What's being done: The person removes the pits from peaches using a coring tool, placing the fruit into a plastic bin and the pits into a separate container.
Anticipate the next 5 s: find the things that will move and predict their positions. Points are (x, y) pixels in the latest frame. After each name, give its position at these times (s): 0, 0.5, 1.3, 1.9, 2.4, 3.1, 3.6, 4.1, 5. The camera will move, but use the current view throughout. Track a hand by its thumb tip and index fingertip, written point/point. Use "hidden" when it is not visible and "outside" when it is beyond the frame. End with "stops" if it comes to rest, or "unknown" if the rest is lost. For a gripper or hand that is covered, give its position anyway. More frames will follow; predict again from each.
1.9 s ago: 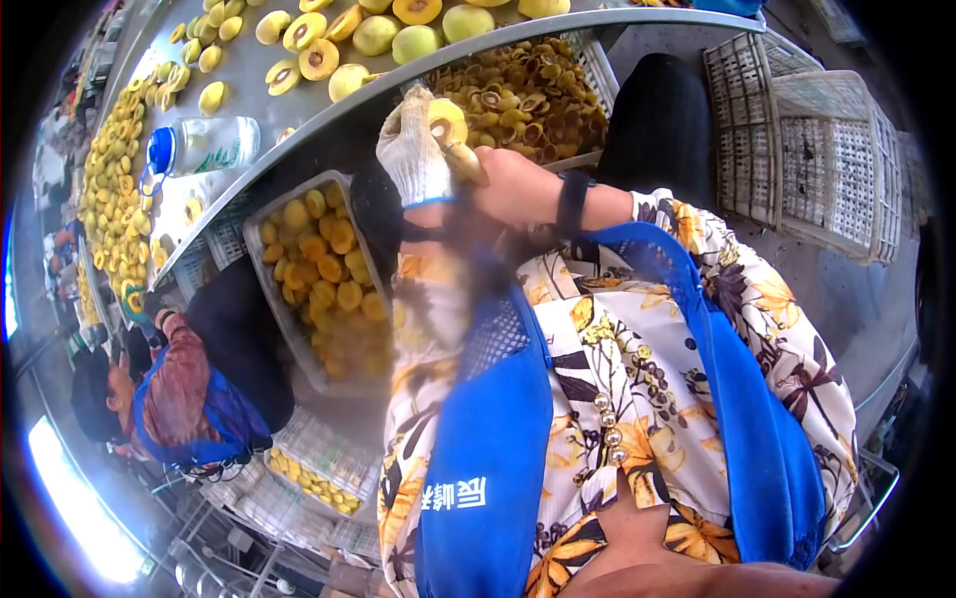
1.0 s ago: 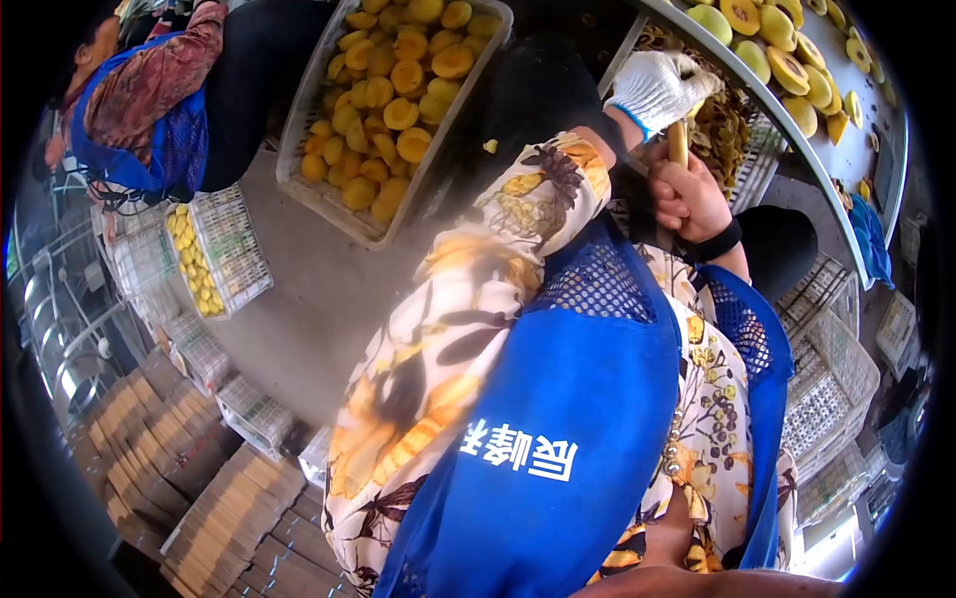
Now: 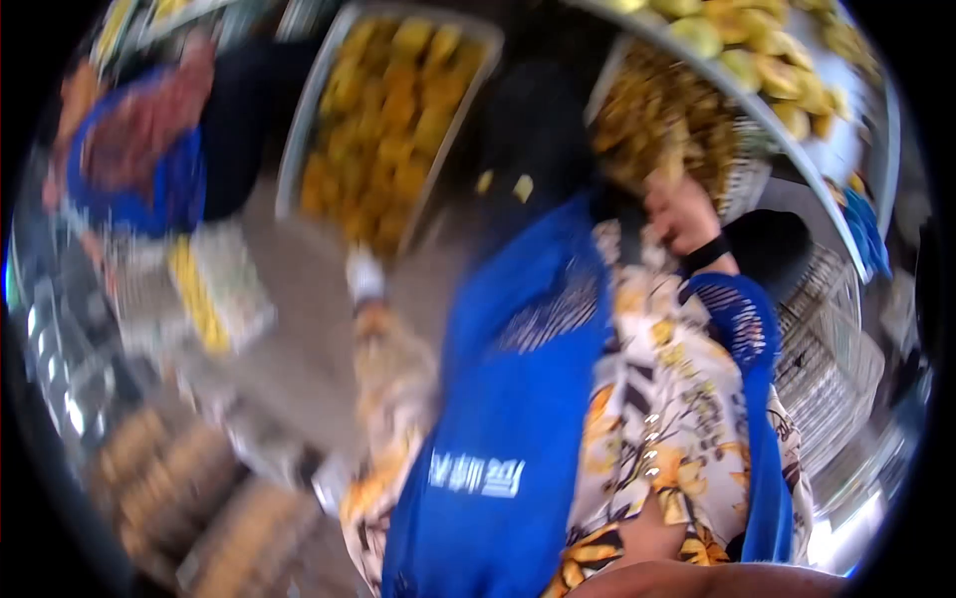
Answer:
wooden-handled coring tool: (674, 155) (686, 171) (728, 217) (793, 149) (788, 155) (734, 163) (706, 162) (705, 173) (753, 169)
yellow peach half: (696, 36) (696, 36) (696, 36) (743, 94) (760, 148) (732, 124) (706, 124) (701, 131) (657, 87)
left hand: (371, 261)/(362, 248) (400, 182)/(385, 175) (719, 71)/(703, 33) (765, 48)/(785, 98) (799, 131)/(788, 138) (747, 109)/(747, 107) (727, 88)/(729, 111) (719, 94)/(719, 111) (650, 51)/(685, 88)
right hand: (653, 181)/(654, 191) (665, 187)/(665, 201) (706, 224)/(703, 234) (773, 174)/(786, 152) (770, 162)/(767, 154) (716, 196)/(727, 195) (697, 198)/(703, 189) (688, 202)/(688, 194) (728, 193)/(727, 180)

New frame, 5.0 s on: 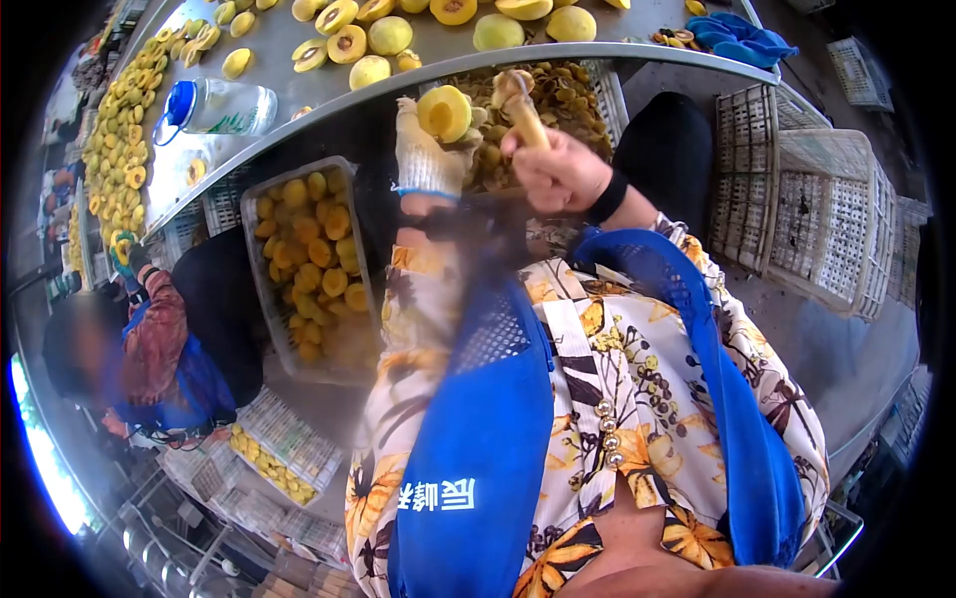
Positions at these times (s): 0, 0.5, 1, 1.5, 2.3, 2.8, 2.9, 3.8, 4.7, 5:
wooden-handled coring tool: (526, 120) (448, 139) (502, 147) (510, 167) (524, 146) (494, 122) (484, 118) (488, 119) (484, 139) (477, 145)
yellow peach half: (444, 114) (455, 123) (345, 261) hidden hidden hidden hidden hidden hidden hidden
yellow peach half: (370, 73) (370, 73) hidden hidden (382, 68) (368, 68) (396, 96) (453, 103) (457, 121) (447, 120)
left hand: (403, 101)/(455, 98) (424, 130)/(444, 121) (351, 266)/(327, 258) (362, 329)/(352, 323) (384, 67)/(351, 65) (318, 59)/(362, 40) (327, 79)/(393, 56) (409, 78)/(446, 69) (438, 75)/(472, 90) (405, 90)/(443, 89)
right hand: (519, 161)/(511, 151) (474, 168)/(473, 143) (490, 172)/(504, 174) (503, 190)/(510, 192) (533, 162)/(525, 145) (502, 150)/(515, 143) (487, 145)/(503, 138) (508, 152)/(516, 140) (503, 170)/(509, 159) (490, 175)/(492, 169)

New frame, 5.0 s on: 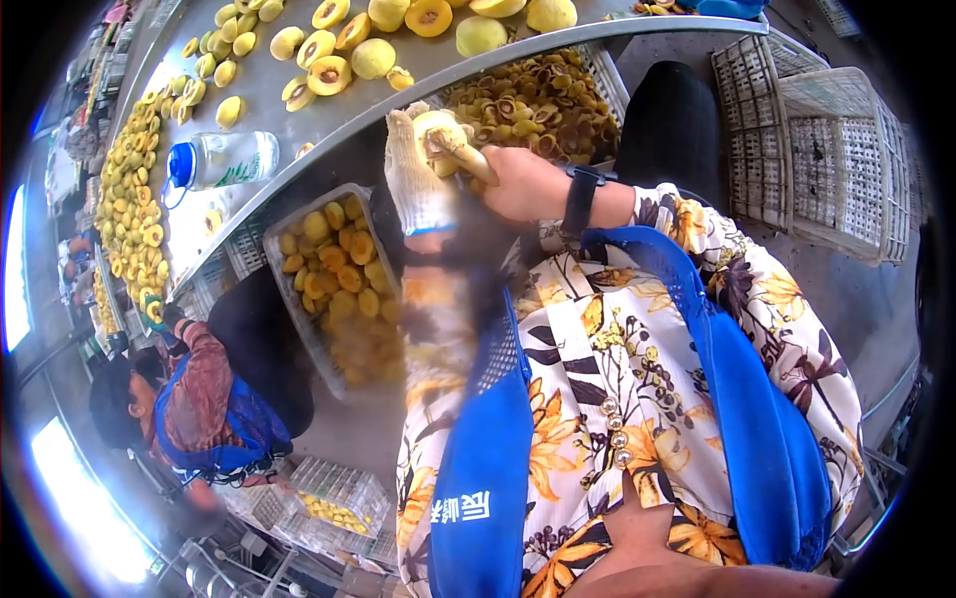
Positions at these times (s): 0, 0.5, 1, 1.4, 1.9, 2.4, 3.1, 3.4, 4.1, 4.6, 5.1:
wooden-handled coring tool: (469, 158) (478, 171) (477, 177) (488, 146) (516, 152) (526, 167) (533, 162) (532, 162) (459, 115) (475, 113) (478, 114)
yellow peach half: (438, 136) (458, 136) (461, 142) (422, 154) (353, 283) (389, 309) hidden hidden hidden hidden hidden
yellow peach half: (372, 58) (372, 58) (372, 58) (372, 58) (372, 58) (372, 58) (372, 58) (377, 51) (409, 113) (437, 101) (443, 99)
left hand: (385, 121)/(424, 110) (431, 103)/(454, 108) (434, 116)/(454, 115) (381, 152)/(416, 138) (331, 292)/(336, 278) (395, 316)/(377, 313) (356, 216)/(346, 215) (402, 50)/(374, 38) (354, 110)/(392, 84) (393, 103)/(411, 77) (401, 100)/(416, 75)
right hand: (487, 185)/(489, 179) (494, 196)/(489, 189) (489, 218)/(486, 212) (483, 182)/(480, 175) (520, 176)/(528, 174) (528, 191)/(534, 186) (535, 187)/(542, 179) (531, 189)/(538, 175) (474, 146)/(491, 131) (489, 147)/(507, 134) (491, 148)/(505, 136)

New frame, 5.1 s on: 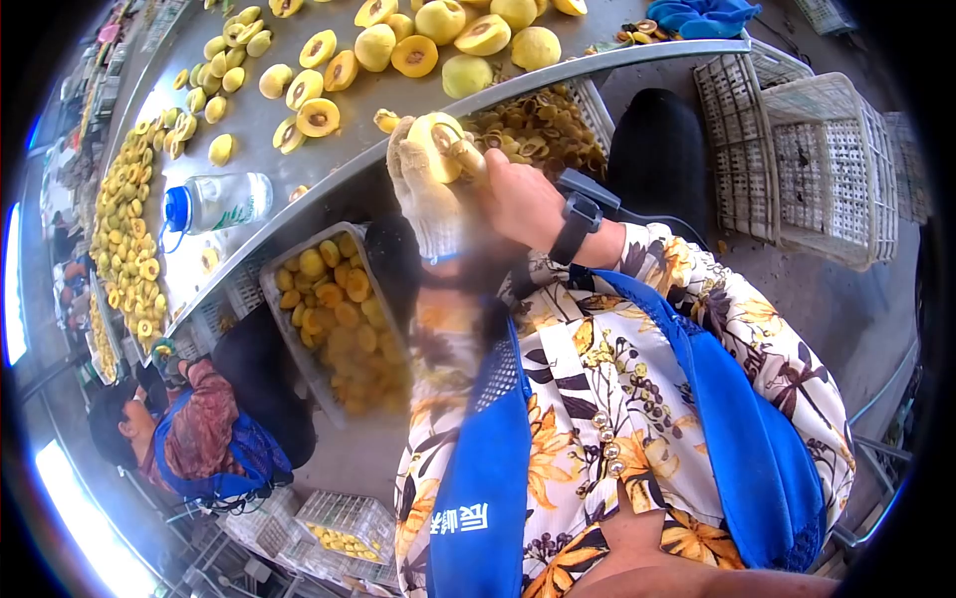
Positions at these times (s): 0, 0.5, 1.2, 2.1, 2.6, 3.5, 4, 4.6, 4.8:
wooden-handled coring tool: (468, 157) (466, 181) (460, 197) (462, 200) (458, 206) (452, 207) (453, 218) (443, 240) (434, 254)
yellow peach half: (435, 145) (429, 166) (439, 174) (451, 168) (442, 181) (433, 179) (430, 197) (407, 228) (411, 225)
left hand: (395, 149)/(408, 121) (376, 152)/(420, 136) (404, 142)/(427, 147) (411, 146)/(435, 151) (405, 149)/(426, 155) (392, 166)/(416, 160) (392, 168)/(429, 170) (383, 191)/(400, 185) (387, 188)/(404, 185)
right hand: (481, 190)/(494, 178) (481, 209)/(481, 199) (475, 224)/(477, 212) (466, 240)/(470, 238) (474, 232)/(474, 221) (471, 236)/(472, 223) (467, 252)/(465, 249) (459, 271)/(453, 265) (444, 280)/(442, 275)

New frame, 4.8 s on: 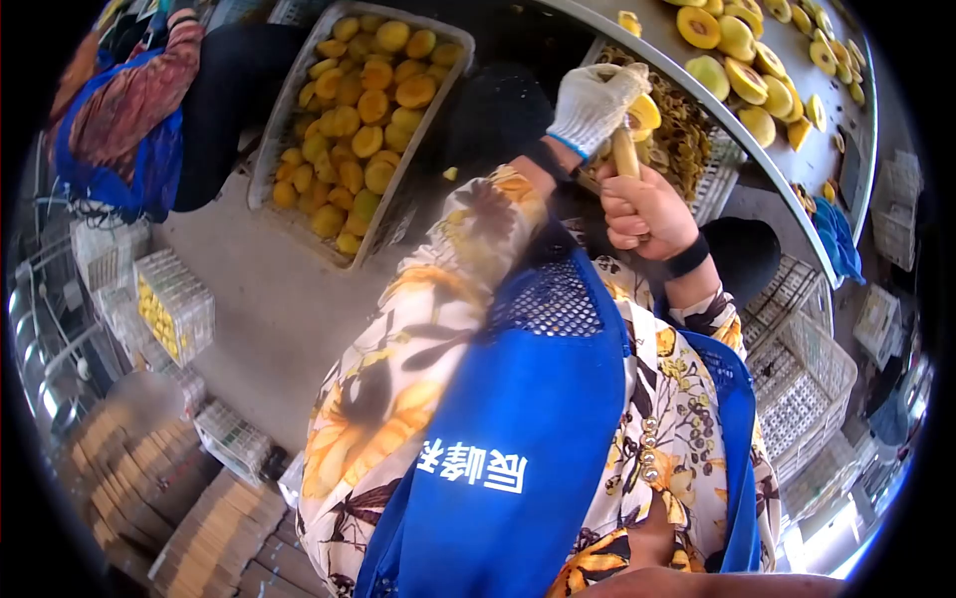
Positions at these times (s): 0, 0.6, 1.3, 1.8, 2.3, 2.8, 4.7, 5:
wooden-handled coring tool: (624, 154) (620, 136) (635, 161) (656, 164) (683, 182) (765, 161) (647, 186) (638, 185)
yellow peach half: (641, 115) (630, 112) (356, 234) hidden hidden hidden hidden hidden
orange-yellow peach half: (698, 27) (698, 27) (698, 27) (698, 27) (710, 35) (708, 50) (384, 150) hidden
left hand: (640, 70)/(643, 84) (598, 71)/(614, 86) (361, 240)/(345, 228) (358, 225)/(350, 219) (737, 52)/(727, 17) (764, 70)/(750, 53) (383, 142)/(370, 130) (347, 216)/(336, 202)
right hand: (605, 180)/(605, 174) (603, 170)/(603, 166) (616, 180)/(620, 179) (641, 185)/(648, 191) (675, 198)/(679, 181) (750, 153)/(760, 148) (631, 201)/(635, 207) (622, 198)/(628, 203)

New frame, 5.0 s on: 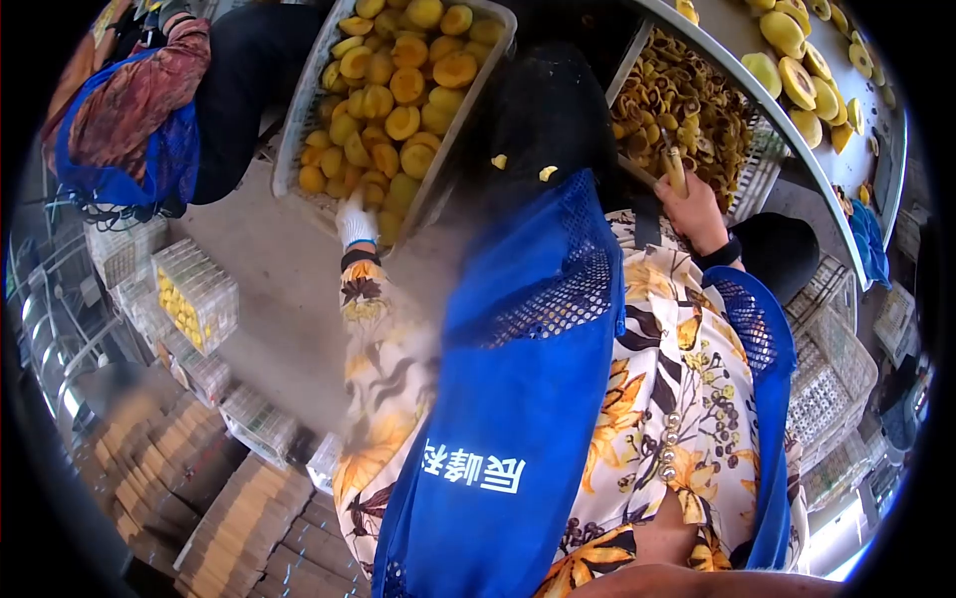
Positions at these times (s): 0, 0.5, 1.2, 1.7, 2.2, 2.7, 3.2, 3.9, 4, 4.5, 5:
wooden-handled coring tool: (675, 172) (694, 180) (754, 179) (743, 148) (730, 117) (708, 127) (697, 130) (705, 126) (704, 132) (697, 139) (712, 150)
yellow peach half: outside outside outside (735, 23) (777, 109) (756, 123) (744, 130) (767, 134) (760, 135) (741, 127) (729, 130)
left hand: (372, 201)/(360, 187) (406, 171)/(393, 168) outside (716, 26)/(720, 37) (743, 59)/(735, 56) (736, 76)/(726, 77) (728, 82)/(720, 87) (746, 88)/(733, 82) (740, 91)/(731, 87) (715, 72)/(713, 83) (714, 79)/(716, 103)
right hand: (660, 184)/(665, 190) (684, 196)/(691, 197) (740, 185)/(751, 174) (739, 101)/(734, 98) (715, 148)/(730, 150) (703, 166)/(707, 156) (690, 165)/(695, 155) (690, 162)/(698, 153) (694, 173)/(697, 161) (689, 174)/(684, 162) (688, 179)/(688, 175)

